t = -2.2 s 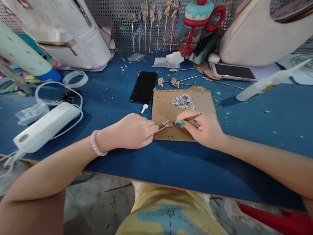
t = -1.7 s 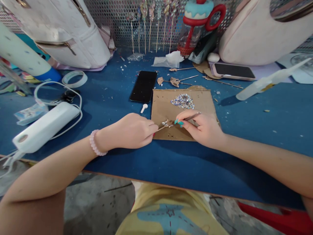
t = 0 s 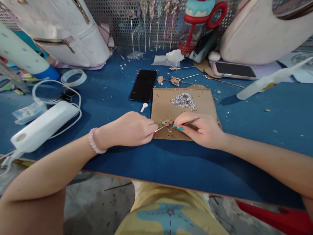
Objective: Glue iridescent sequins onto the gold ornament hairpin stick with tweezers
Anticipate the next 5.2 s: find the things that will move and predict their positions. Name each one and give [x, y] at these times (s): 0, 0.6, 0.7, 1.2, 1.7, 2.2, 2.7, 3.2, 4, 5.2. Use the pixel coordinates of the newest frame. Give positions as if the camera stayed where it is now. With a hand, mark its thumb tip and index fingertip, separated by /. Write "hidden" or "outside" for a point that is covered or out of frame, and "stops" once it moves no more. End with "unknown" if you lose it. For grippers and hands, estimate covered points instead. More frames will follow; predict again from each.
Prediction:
metal tweezers: [186, 123] [186, 123] [186, 123] [186, 124] [187, 123] [186, 124] [189, 117] [180, 121] [182, 121] [186, 119]
left hand: [154, 132]/[147, 132] [152, 129]/[146, 129] [152, 128]/[147, 129] [154, 131]/[158, 127] [154, 131]/[162, 125] stops
right hand: [179, 126]/[176, 128] [179, 126]/[176, 129] [179, 126]/[176, 129] [178, 126]/[176, 129] [179, 125]/[176, 128] [178, 126]/[177, 131] [181, 119]/[179, 122] [173, 124]/[170, 126] [175, 124]/[172, 127] [180, 119]/[175, 123]

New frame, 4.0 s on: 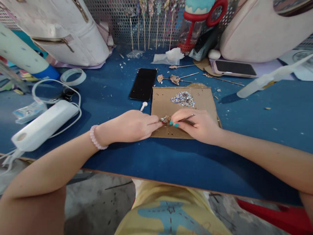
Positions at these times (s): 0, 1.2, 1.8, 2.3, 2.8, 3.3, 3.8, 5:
right hand: [175, 122]/[172, 125] [179, 118]/[175, 121] stops

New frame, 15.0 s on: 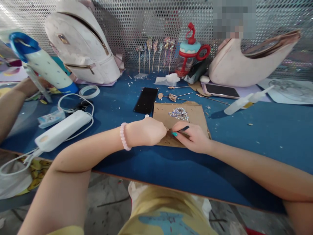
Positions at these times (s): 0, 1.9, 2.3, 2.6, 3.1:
metal tweezers: [181, 130] [185, 125] [185, 125] [185, 126] [184, 130]
left hand: [158, 135]/[155, 139] [158, 129]/[156, 133] [158, 129]/[156, 131] [158, 130]/[155, 134] [156, 131]/[155, 134]
right hand: [176, 133]/[173, 134] [180, 126]/[177, 128] [180, 127]/[177, 129] [179, 128]/[178, 131] [178, 131]/[176, 134]

